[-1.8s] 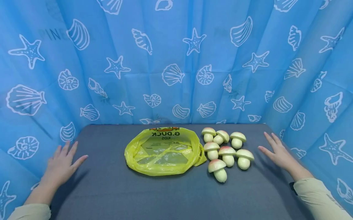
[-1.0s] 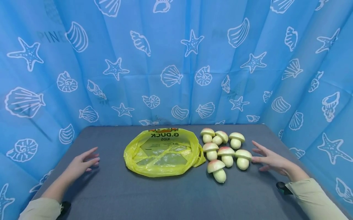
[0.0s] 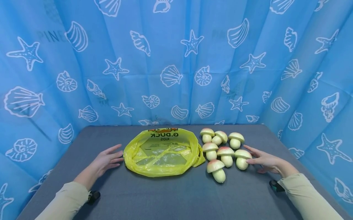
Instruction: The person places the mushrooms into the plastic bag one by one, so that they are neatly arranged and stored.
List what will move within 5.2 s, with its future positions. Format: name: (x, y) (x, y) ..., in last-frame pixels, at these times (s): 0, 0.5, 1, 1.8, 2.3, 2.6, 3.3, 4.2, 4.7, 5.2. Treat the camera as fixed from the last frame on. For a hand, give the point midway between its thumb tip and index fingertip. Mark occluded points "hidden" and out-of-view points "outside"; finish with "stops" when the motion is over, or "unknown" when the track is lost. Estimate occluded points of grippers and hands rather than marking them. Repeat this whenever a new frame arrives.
toy mushroom with pale cap: (242, 159) (242, 159) (243, 158) (245, 151) (238, 147) (233, 145) (228, 143) (215, 140) (208, 137) (201, 136)
left hand: (125, 149) (131, 151) stops
right hand: (248, 153) (246, 154) (246, 152) (249, 146) (243, 142) (237, 140) (231, 136) (219, 136) (212, 134) (206, 133)

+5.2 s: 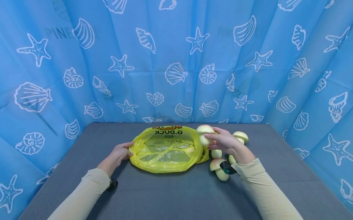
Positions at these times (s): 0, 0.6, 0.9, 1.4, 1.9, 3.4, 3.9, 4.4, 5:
toy mushroom with pale cap: (205, 134) (197, 133) (193, 133) (186, 134) (180, 134) (166, 137) (160, 137) (157, 138) (156, 139)
right hand: (209, 131) (200, 132) (197, 130) (188, 133) (184, 134) (170, 139) (163, 138) (159, 139) (162, 139)

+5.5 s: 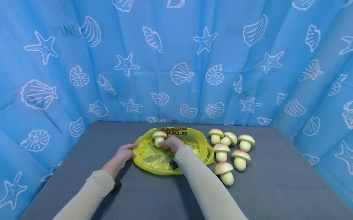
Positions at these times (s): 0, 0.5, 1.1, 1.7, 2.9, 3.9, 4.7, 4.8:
right hand: (167, 139) (166, 138) (172, 139) (179, 134) (199, 134) (210, 142) (220, 155) (221, 156)

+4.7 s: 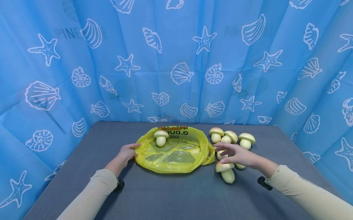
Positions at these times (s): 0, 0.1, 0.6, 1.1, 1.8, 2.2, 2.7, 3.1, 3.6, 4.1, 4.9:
toy mushroom with pink-tipped cap: (226, 171) (226, 171) (226, 171) (226, 171) (229, 172) (230, 171) (230, 161) (223, 155) (221, 149) (215, 144) (205, 140)
right hand: (221, 153) (221, 154) (223, 160) (223, 163) (224, 167) (225, 164) (229, 153) (226, 148) (223, 143) (216, 142) (206, 140)

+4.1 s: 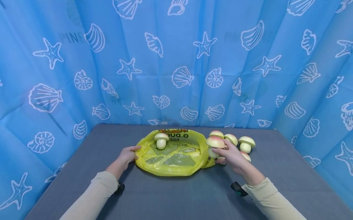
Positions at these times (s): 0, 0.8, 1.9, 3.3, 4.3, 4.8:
toy mushroom with pink-tipped cap: (215, 147) (205, 143) (189, 139) (178, 137) (177, 141) (176, 141)
right hand: (217, 145) (206, 143) (190, 141) (178, 139) (178, 142) (179, 144)

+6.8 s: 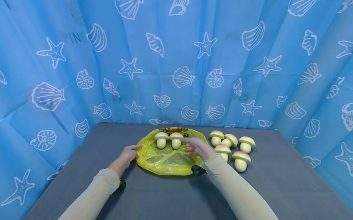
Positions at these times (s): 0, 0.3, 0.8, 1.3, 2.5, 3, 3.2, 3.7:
right hand: (188, 140) (193, 138) (200, 137) (209, 137) (235, 139) (244, 139) (246, 139) (248, 142)

